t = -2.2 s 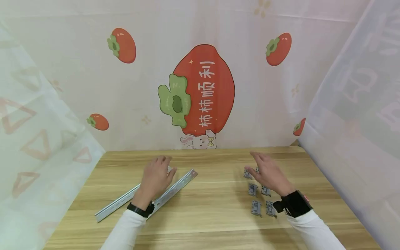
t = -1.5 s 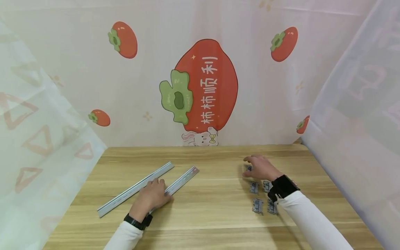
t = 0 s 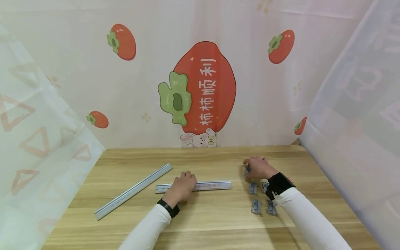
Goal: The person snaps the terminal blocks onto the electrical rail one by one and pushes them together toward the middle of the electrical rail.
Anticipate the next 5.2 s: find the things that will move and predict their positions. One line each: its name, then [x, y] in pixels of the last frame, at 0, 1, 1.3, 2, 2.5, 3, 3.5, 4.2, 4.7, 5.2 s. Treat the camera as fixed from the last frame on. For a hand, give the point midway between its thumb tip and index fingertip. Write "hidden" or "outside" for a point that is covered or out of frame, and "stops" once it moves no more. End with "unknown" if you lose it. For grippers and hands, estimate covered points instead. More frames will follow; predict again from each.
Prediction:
short silver metal rail: [194, 187] [201, 181] stops
gray terminal block: [248, 170] [247, 170] [244, 166] [228, 164] [229, 158] [229, 156] [227, 158] [219, 168] [208, 172] [204, 173]
left hand: [188, 188] [195, 182] [197, 180] [197, 180] [196, 180] [196, 180] [196, 180] stops
right hand: [242, 172] [243, 172] [239, 167] [224, 162] [226, 156] [226, 155] [224, 155] [216, 167] [204, 174] [200, 174]

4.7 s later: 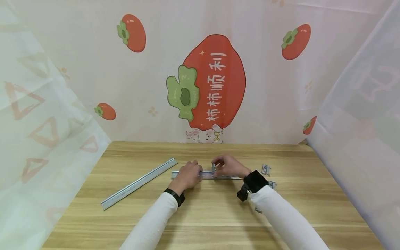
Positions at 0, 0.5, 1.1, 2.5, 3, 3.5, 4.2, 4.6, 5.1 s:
right hand: [210, 170] [205, 170] [205, 171] [205, 174] [204, 174] [210, 170] [255, 167] [257, 170] [259, 171]

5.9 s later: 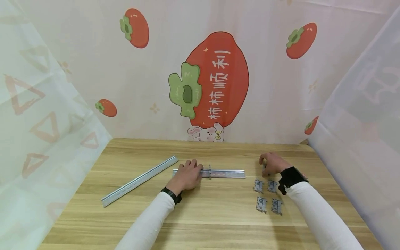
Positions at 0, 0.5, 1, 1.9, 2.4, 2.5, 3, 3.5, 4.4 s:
gray terminal block: [265, 165] [265, 165] [264, 164] [242, 163] [235, 160] [235, 160] [235, 159] [232, 160] [229, 165]
right hand: [260, 171] [260, 170] [260, 170] [237, 163] [232, 160] [231, 160] [230, 158] [229, 159] [225, 165]

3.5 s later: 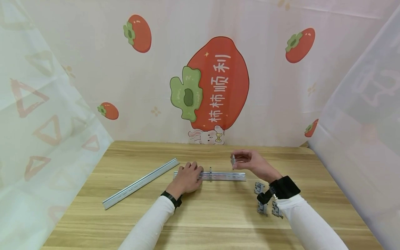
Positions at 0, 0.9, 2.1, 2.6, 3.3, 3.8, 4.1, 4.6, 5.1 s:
gray terminal block: [233, 162] [229, 167] [217, 170] [215, 171] stops
right hand: [230, 161] [225, 167] [213, 172] [212, 172] [211, 174] [211, 175] [211, 175] [218, 172] [249, 177]

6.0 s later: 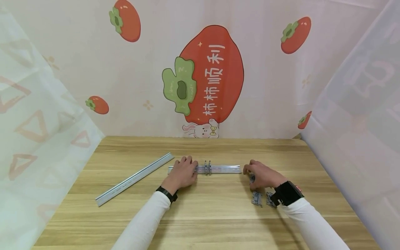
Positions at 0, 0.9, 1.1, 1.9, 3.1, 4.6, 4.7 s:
gray terminal block: [252, 179] [245, 166] [241, 164] [241, 152] [233, 157] [215, 166] [215, 166]
right hand: [245, 182] [239, 169] [236, 164] [237, 153] [229, 158] [211, 166] [211, 166]

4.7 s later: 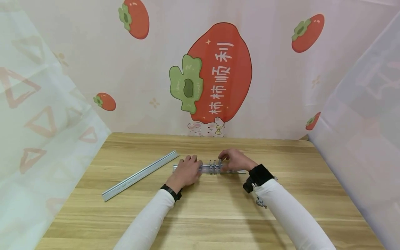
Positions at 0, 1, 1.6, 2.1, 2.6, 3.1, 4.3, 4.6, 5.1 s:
left hand: [199, 169] [199, 170] [199, 170] [204, 169] [204, 171] [209, 167] stops

